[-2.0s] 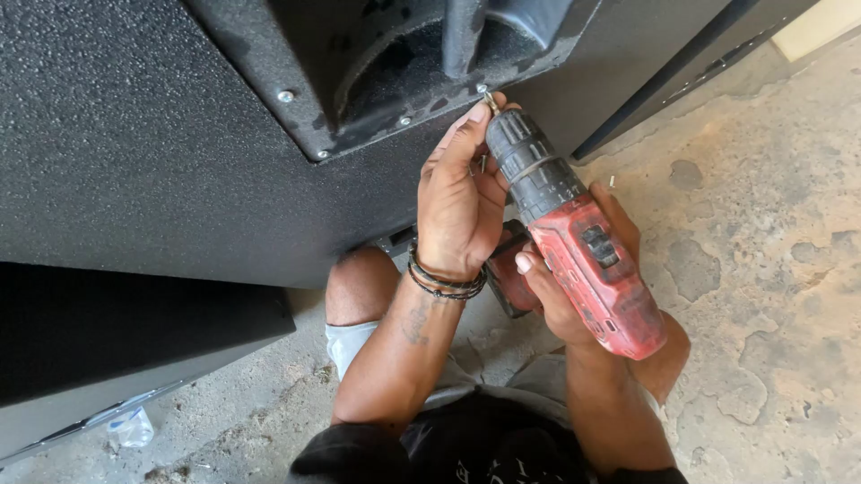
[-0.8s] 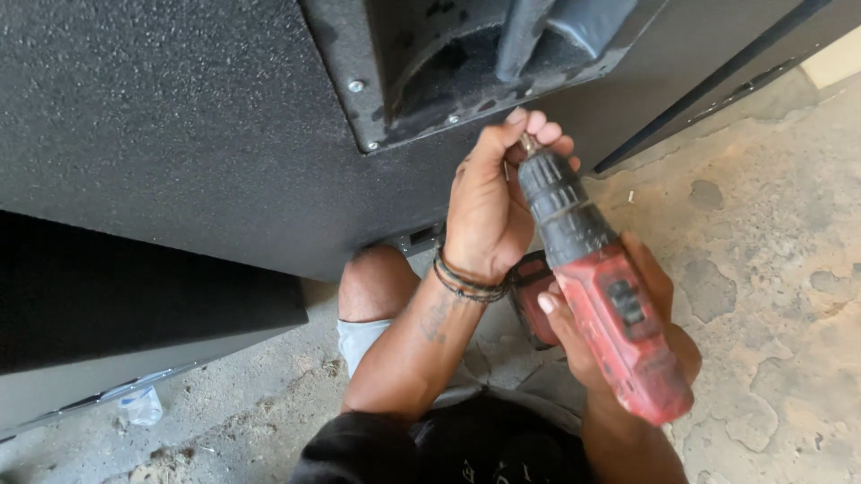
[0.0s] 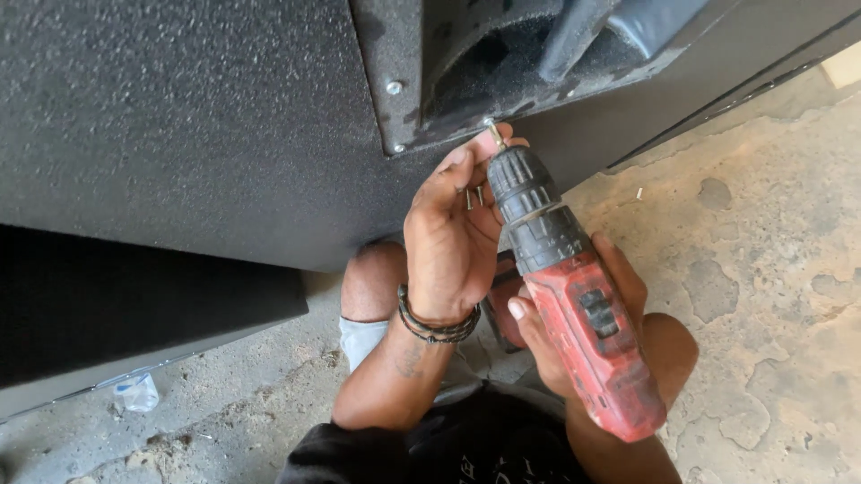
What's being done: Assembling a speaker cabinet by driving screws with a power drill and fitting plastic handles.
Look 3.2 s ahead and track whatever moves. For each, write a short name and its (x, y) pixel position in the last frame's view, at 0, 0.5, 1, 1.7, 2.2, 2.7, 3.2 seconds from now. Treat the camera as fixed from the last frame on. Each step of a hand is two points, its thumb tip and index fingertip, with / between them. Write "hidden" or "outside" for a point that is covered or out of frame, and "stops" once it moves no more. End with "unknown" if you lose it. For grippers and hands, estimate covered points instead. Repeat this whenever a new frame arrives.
red cordless drill: (576, 302) (564, 345) (557, 337) (508, 321) (498, 346) (545, 343) (539, 294)
handful of small screws: (474, 198) (467, 226) hidden hidden hidden (431, 191) hidden
left hand: (461, 164)/(499, 134) (463, 190)/(500, 169) (456, 156)/(484, 155) (415, 174)/(444, 157) (416, 181)/(456, 163) (417, 168)/(442, 164) (421, 131)/(459, 104)
right hand: (519, 301)/(600, 245) (506, 336)/(541, 303) (514, 326)/(556, 303) (471, 310)/(510, 299) (450, 340)/(527, 298) (488, 342)/(516, 325) (481, 299)/(529, 259)

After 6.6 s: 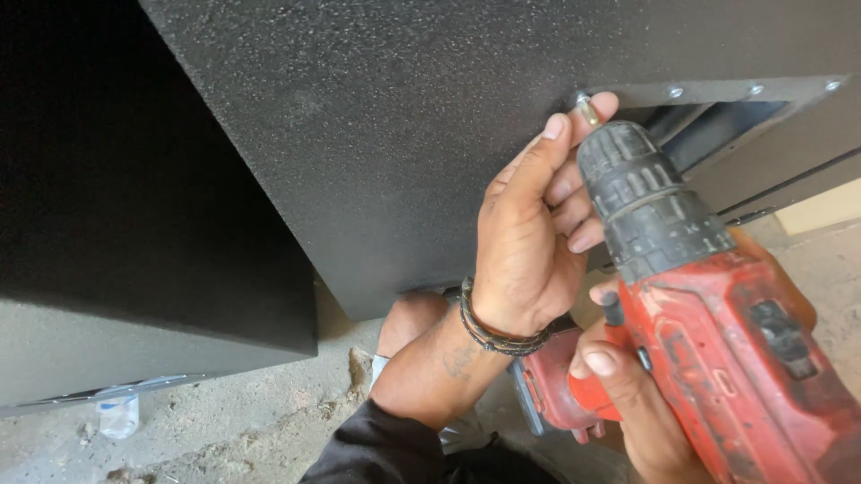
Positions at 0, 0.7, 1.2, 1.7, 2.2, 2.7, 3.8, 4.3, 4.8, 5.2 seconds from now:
red cordless drill: (713, 329) (748, 359) (742, 367) (737, 376) (731, 385) (741, 369) (785, 377) (784, 371) (795, 418) (801, 390)
handful of small screws: hidden hidden hidden hidden (588, 205) hidden (616, 207) (618, 202) (620, 198) (622, 194)
left hand: (554, 129)/(610, 107) (592, 163)/(650, 140) (599, 178)/(658, 150) (595, 148)/(669, 133) (586, 176)/(628, 166) (636, 171)/(670, 153) (627, 171)/(670, 166) (682, 176)/(705, 158) (683, 165)/(727, 167) (629, 160)/(664, 161)
right hand: (589, 457)/(713, 372) (667, 400)/(669, 343) unknown

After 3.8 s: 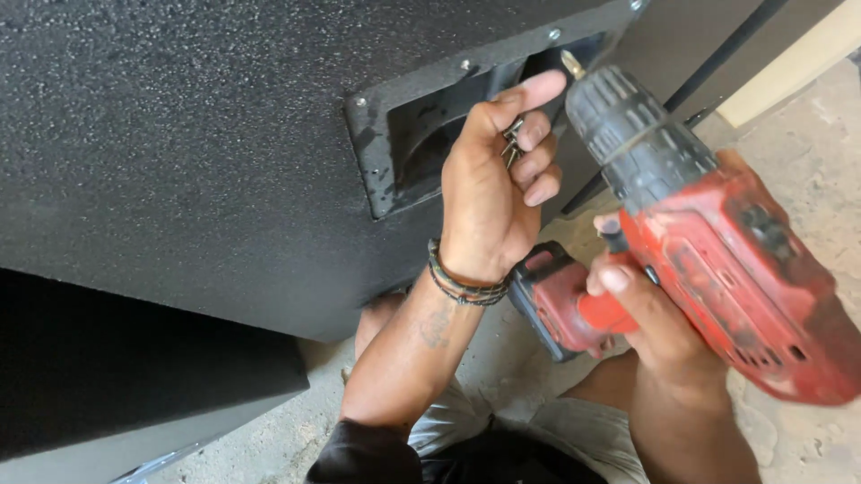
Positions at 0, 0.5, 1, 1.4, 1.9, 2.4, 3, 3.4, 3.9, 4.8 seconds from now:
red cordless drill: (706, 249) (709, 243) (717, 286) (712, 257) (699, 205) (723, 234) (744, 259) (749, 232) (691, 221) (534, 296)
handful of small screws: (511, 141) (512, 136) (513, 131) (514, 127) hidden hidden hidden hidden (519, 117) (464, 263)
left hand: (507, 103)/(545, 84) (550, 91)/(571, 65) (538, 81)/(586, 68) (506, 92)/(540, 82) (573, 64)/(591, 50) (593, 73)/(623, 57) (613, 88)/(638, 70) (598, 70)/(638, 62) (534, 58)/(571, 37) (462, 252)/(474, 254)
right hand: (625, 269)/(726, 168) (613, 271)/(689, 187) (611, 300)/(712, 197) (628, 266)/(742, 180) (625, 230)/(656, 179) (647, 256)/(686, 193) (658, 282)/(698, 216) (676, 275)/(766, 194) (619, 249)/(640, 200) (548, 307)/(556, 285)

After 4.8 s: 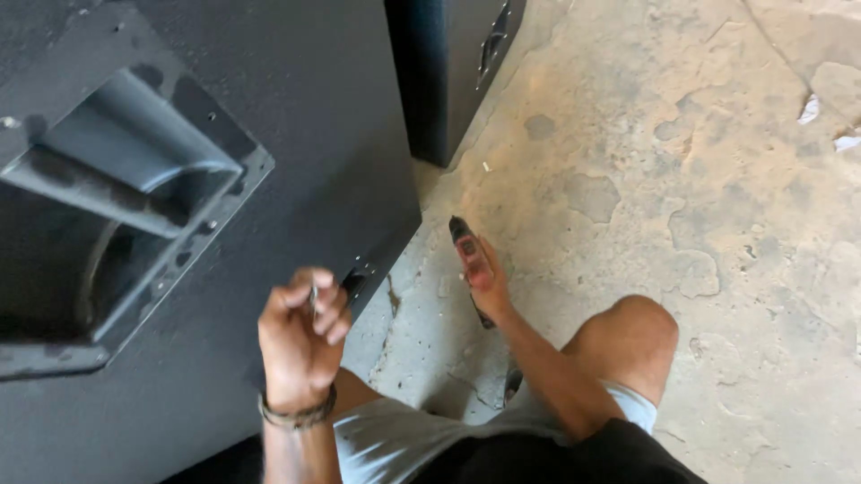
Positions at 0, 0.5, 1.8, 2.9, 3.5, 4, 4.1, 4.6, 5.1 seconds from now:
red cordless drill: (471, 255) (501, 274) hidden (431, 287) stops
black plastic recessed handle: (108, 208) (108, 208) (137, 178) (224, 187) (209, 176) (139, 147) (126, 153) (160, 142) (128, 228)
handful of small screws: (312, 298) (315, 335) hidden hidden hidden hidden hidden hidden hidden
left hand: (302, 290)/(319, 284) (307, 317)/(317, 306) (350, 332)/(364, 322) (133, 286)/(113, 298) (207, 297)/(148, 360) (164, 157)/(107, 134) (149, 150)/(94, 127) (140, 165)/(112, 120) (246, 275)/(251, 240)
right hand: (476, 266)/(477, 240) (495, 274)/(486, 266) (169, 154)/(169, 129) (257, 249)/(273, 213) (187, 227)/(187, 193) (187, 202)/(158, 154) (200, 185)/(175, 179) (341, 96)/outside (565, 282)/(551, 249)

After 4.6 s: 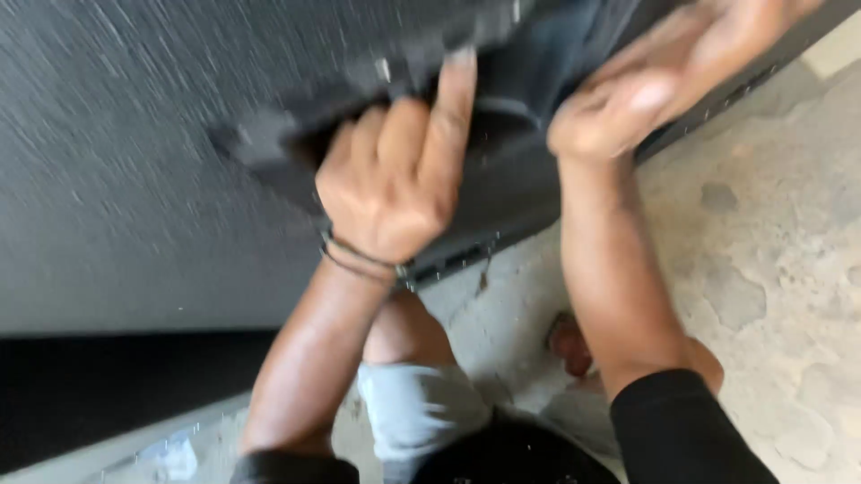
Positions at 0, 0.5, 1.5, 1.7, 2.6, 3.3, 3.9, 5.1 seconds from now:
red cordless drill: (604, 342) (604, 342) (633, 377) (631, 424) (576, 474) hidden hidden outside
black plastic recessed handle: (464, 94) (395, 162) stops
handful of small screws: hidden hidden hidden hidden hidden (427, 297) (468, 279) hidden
left hand: (428, 105)/(452, 59) (446, 245)/(473, 218) (471, 294)/(474, 291) (461, 281)/(469, 266) (446, 273)/(448, 262) (457, 283)/(457, 267) (506, 267)/(508, 245) (503, 225)/(536, 214)
right hand: (654, 124)/outside (634, 357)/(634, 317) (589, 348)/(592, 345) (574, 369)/(575, 356) (548, 379)/(553, 364) (554, 401)/(554, 392) (578, 379)/(596, 376) (565, 375)/(626, 322)

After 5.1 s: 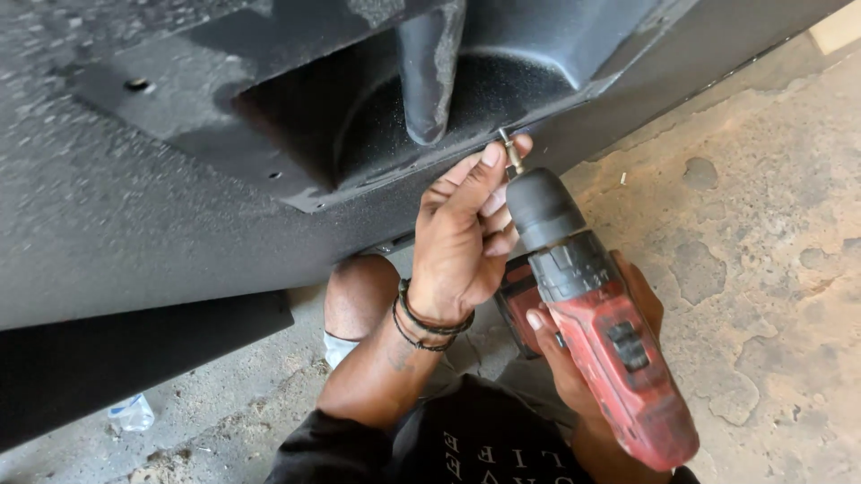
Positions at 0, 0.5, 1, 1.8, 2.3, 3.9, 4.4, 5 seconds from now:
red cordless drill: (603, 329) (608, 339) (595, 337) (558, 322) (571, 346) (622, 278) (614, 279) (602, 281)
handful of small screws: hidden (454, 259) (459, 292) hidden hidden hidden hidden (485, 242)
left hand: (490, 154)/(525, 148) (456, 224)/(482, 226) (465, 269)/(478, 248) (422, 236)/(434, 219) (418, 222)/(429, 228) (366, 74)/(428, 34) (402, 129)/(444, 119) (492, 230)/(510, 182)
right hand: (532, 321)/(599, 271) (538, 321)/(572, 290) (562, 301)/(574, 294) (517, 338)/(549, 289) (519, 339)/(541, 325) (745, 182)/(779, 151) unknown

